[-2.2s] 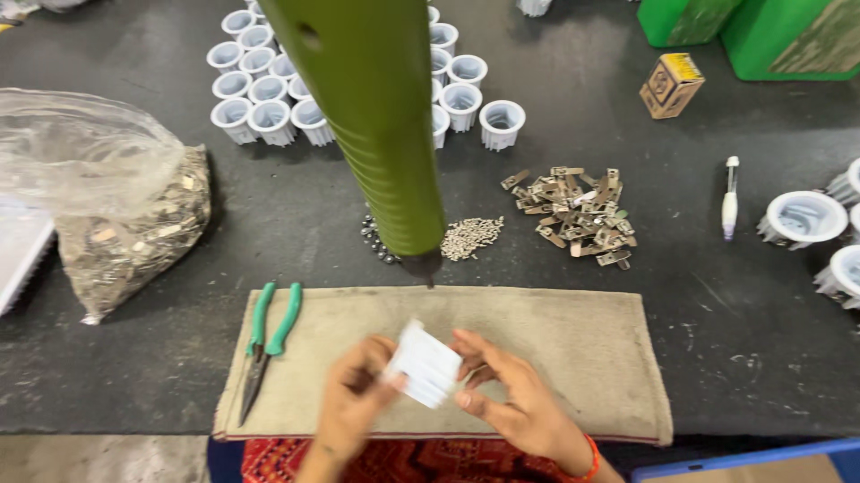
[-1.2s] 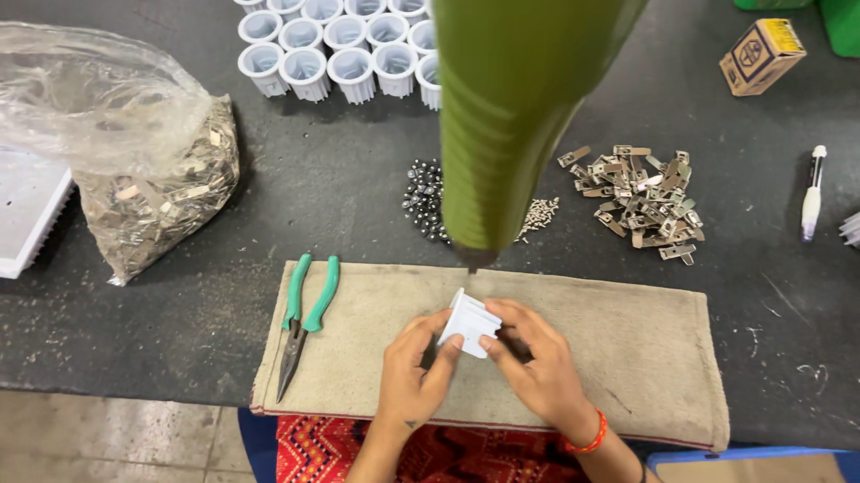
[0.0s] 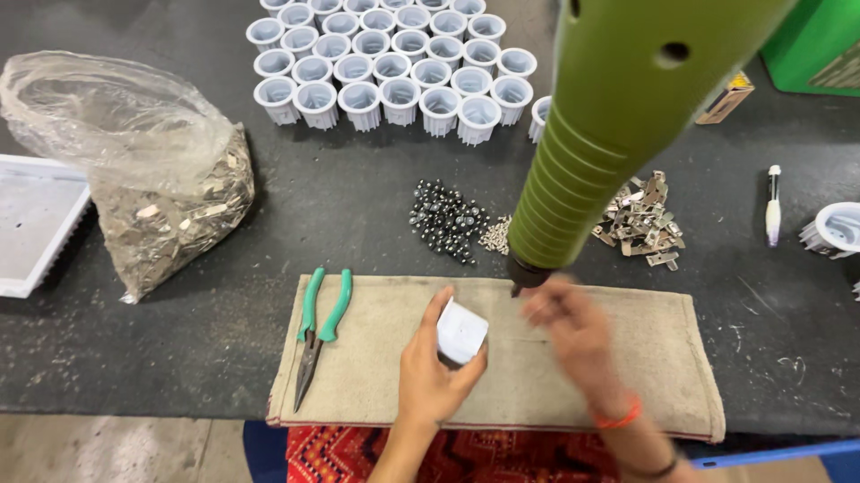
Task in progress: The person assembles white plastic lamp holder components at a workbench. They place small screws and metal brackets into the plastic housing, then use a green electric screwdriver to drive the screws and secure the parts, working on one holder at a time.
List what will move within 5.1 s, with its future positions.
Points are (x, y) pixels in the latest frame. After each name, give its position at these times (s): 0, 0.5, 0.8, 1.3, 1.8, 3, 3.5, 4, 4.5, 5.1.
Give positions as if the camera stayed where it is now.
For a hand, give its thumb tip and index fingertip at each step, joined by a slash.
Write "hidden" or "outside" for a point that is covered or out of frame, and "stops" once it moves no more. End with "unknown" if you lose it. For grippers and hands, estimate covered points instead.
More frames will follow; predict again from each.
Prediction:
white plastic lamp holder: (460, 333) (471, 318) (455, 317) (462, 319) (474, 337) (485, 336) stops
green electric screwdriver: (625, 101) (620, 86) (673, 97) (659, 125) (644, 165) (673, 194) (661, 202) (666, 202) (644, 166) (694, 141)
left hand: (482, 346)/(441, 288) (493, 336)/(456, 283) (471, 326)/(442, 288) (479, 334)/(448, 283) (492, 356)/(470, 299) (504, 359)/(482, 298) (507, 360)/(484, 299) (510, 360)/(488, 298) (495, 345)/(482, 294) (431, 242)/(429, 235)
right hand: (540, 299)/(527, 287) (485, 236)/(492, 158) (542, 215)/(557, 169) (565, 209)/(579, 181) (533, 245)/(551, 210) (521, 280)/(539, 247) (513, 287)/(533, 251) (507, 287)/(528, 252) (541, 281)/(536, 204) (599, 244)/(585, 191)

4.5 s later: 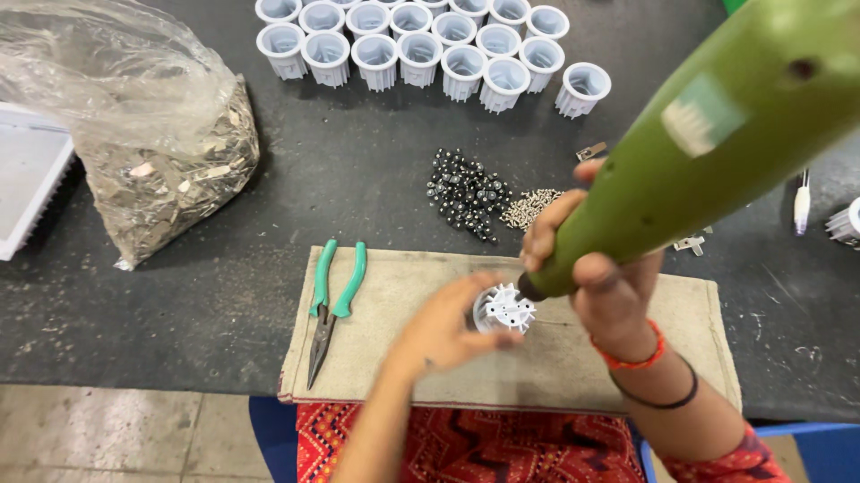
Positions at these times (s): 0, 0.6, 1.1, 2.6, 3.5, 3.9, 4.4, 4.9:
green electric screwdriver: (692, 145) (770, 128) (773, 136) (739, 172) (704, 161) (719, 173) (715, 179) (685, 142)
left hand: (508, 324)/(496, 271) (442, 215)/(440, 207) (499, 300)/(499, 291) (496, 320)/(503, 308) (501, 320)/(502, 305) (520, 338)/(493, 278) stops
right hand: (587, 266)/(580, 181) (657, 229)/(637, 169) (640, 244)/(626, 180) (581, 267)/(585, 209) (540, 252)/(571, 209) (548, 256)/(578, 215) (554, 258)/(582, 219) (544, 255)/(565, 200)

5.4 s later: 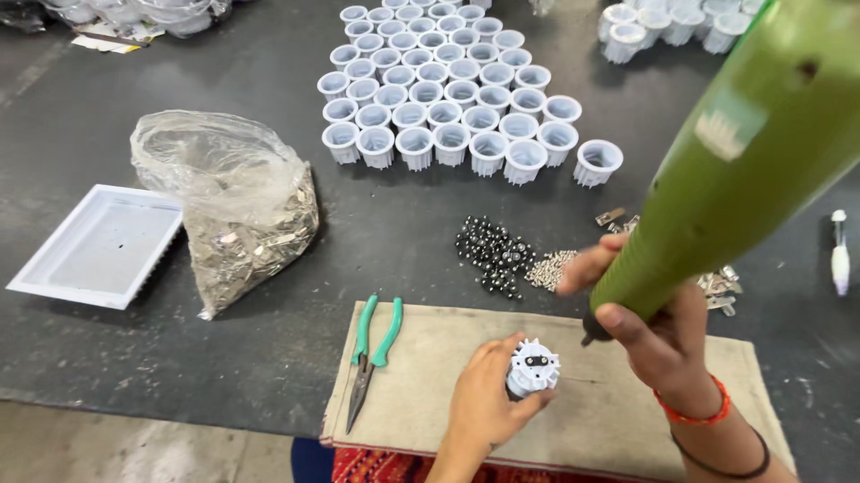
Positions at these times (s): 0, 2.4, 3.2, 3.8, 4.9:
white plastic lamp holder: (532, 368) (492, 370) (508, 372) (505, 372) (492, 357)
green electric screwdriver: (719, 154) (469, 123) stops
small black plate with two screws: (536, 361) (490, 364) (507, 365) (502, 365) hidden
left hand: (549, 393)/(519, 336) (506, 394)/(485, 339) (521, 397)/(497, 338) (522, 396)/(492, 333) (453, 339)/(488, 340)

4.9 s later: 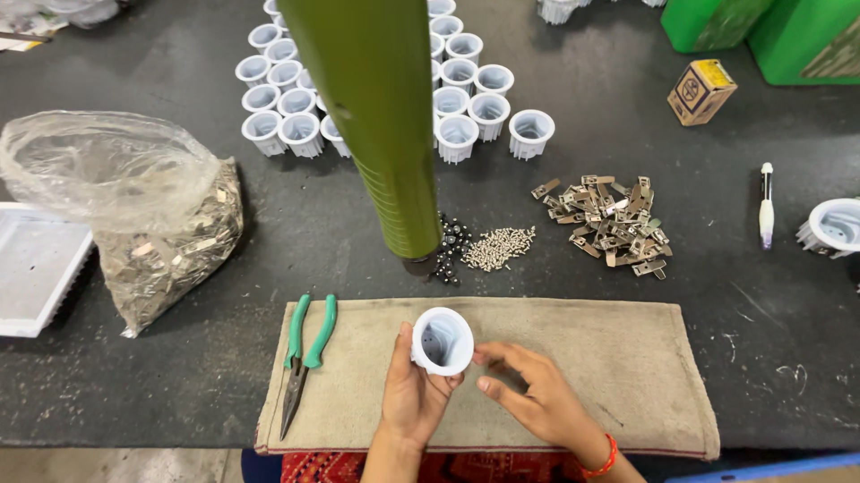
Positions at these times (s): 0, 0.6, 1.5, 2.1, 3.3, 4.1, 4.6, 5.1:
white plastic lamp holder: (442, 341) (429, 336) (426, 364) (443, 380) (450, 388) (452, 391) (464, 396) (575, 459)
left hand: (401, 327)/(438, 325) (395, 329)/(426, 318) (397, 335)/(435, 338) (411, 337)/(446, 345) (417, 334)/(455, 354) (419, 337)/(458, 355) (434, 339)/(474, 355) (562, 366)/(592, 411)
right hand: (482, 385)/(476, 352) (473, 395)/(472, 366) (479, 389)/(477, 362) (484, 389)/(482, 362) (490, 392)/(482, 360) (491, 392)/(483, 359) (496, 398)/(485, 360) (534, 423)/(513, 376)

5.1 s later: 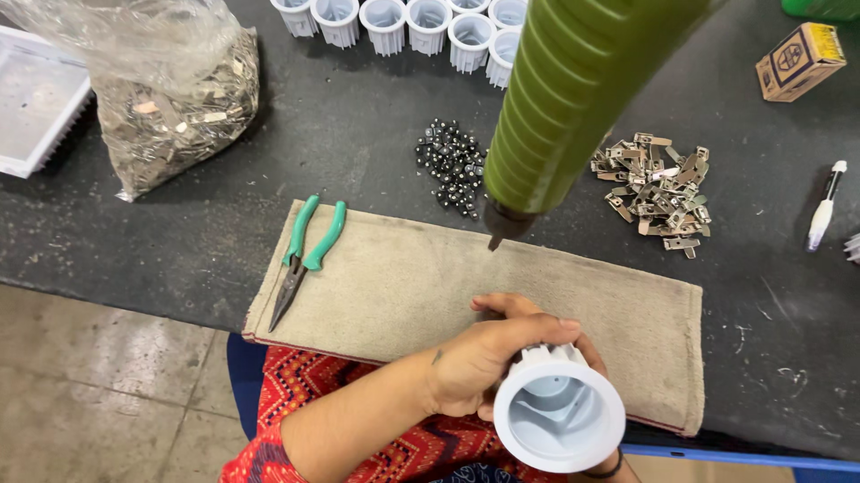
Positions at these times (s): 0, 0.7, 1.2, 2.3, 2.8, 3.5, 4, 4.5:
white plastic lamp holder: (558, 409) (567, 412) (563, 404) (414, 298) (425, 303) (445, 291) (442, 270) (427, 279)
small black plate with two screws: hidden hidden hidden (391, 290) (416, 299) (442, 284) (422, 281) hidden
left hand: (567, 321)/(585, 370) (573, 324)/(601, 376) (563, 317)/(588, 368) (434, 308)/(413, 273) (451, 317)/(421, 275) (470, 312)/(443, 263) (465, 287)/(423, 256) (443, 297)/(406, 252)
right hand: (523, 369)/(511, 322) (535, 335)/(487, 307) (493, 387)/(496, 322) (464, 335)/(471, 298) (797, 465)/outside (510, 331)/(533, 280) (512, 323)/(529, 281) (580, 354)/(574, 269)

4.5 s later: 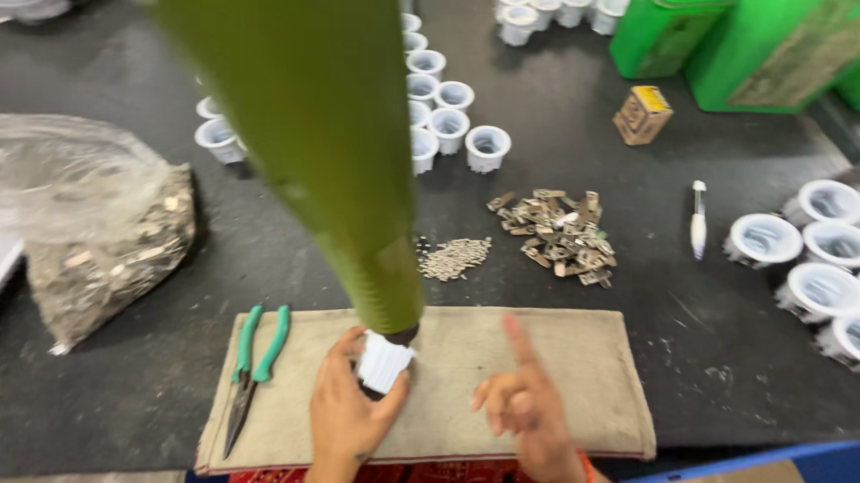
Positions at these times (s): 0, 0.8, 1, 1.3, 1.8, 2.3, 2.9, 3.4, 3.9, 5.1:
white plastic lamp holder: (384, 361) (391, 359) (395, 365) (413, 355) (419, 356) (423, 356) (423, 351) (420, 353) (411, 345) (434, 360)
small metal bracket: (501, 201) (501, 201) (487, 203) (502, 217) (501, 324) (443, 348) (416, 349) (413, 340) (409, 347) (427, 360)
left hand: (404, 375)/(359, 339) (377, 351)/(376, 342) (377, 360)/(381, 351) (389, 360)/(398, 347) (443, 375)/(398, 319) (450, 372)/(409, 322) (442, 374)/(418, 317) (440, 367)/(415, 318) (428, 366)/(401, 313) (454, 375)/(437, 332)
right hand: (533, 402)/(515, 319) (494, 204)/(488, 183) (488, 207)/(478, 198) (510, 214)/(502, 210) (518, 347)/(521, 326) (459, 367)/(462, 342) (432, 366)/(435, 345) (430, 358)/(431, 344) (420, 376)/(415, 347) (488, 280)/(481, 258)

